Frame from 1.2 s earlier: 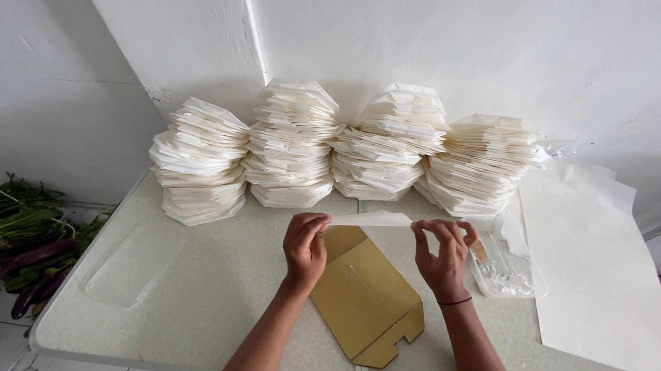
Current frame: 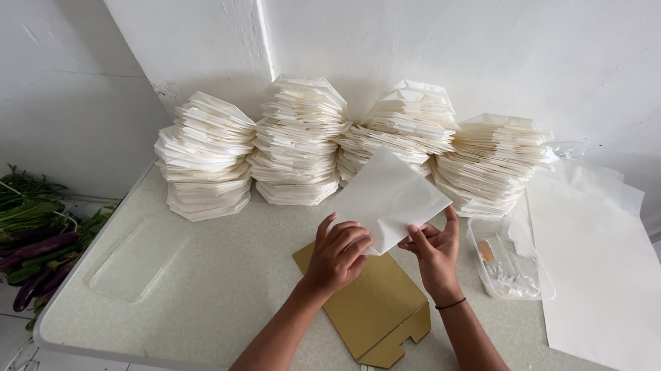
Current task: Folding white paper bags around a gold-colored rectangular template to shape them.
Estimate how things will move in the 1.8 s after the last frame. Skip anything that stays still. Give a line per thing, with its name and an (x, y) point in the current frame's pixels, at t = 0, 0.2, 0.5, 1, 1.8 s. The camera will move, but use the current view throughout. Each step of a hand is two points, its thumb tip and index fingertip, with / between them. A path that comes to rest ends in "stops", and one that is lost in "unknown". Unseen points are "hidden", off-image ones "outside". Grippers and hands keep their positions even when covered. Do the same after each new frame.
white paper bag: (387, 200) (392, 226) (390, 226) (384, 229) (388, 222)
left hand: (365, 248)/(373, 241) (361, 246)/(370, 241) (368, 243)/(374, 244) (360, 243)/(365, 243) (354, 236)/(353, 238)
right hand: (415, 228)/(448, 207) (424, 232)/(473, 213) (388, 250)/(405, 246) (398, 237)/(416, 231) (436, 221)/(448, 212)

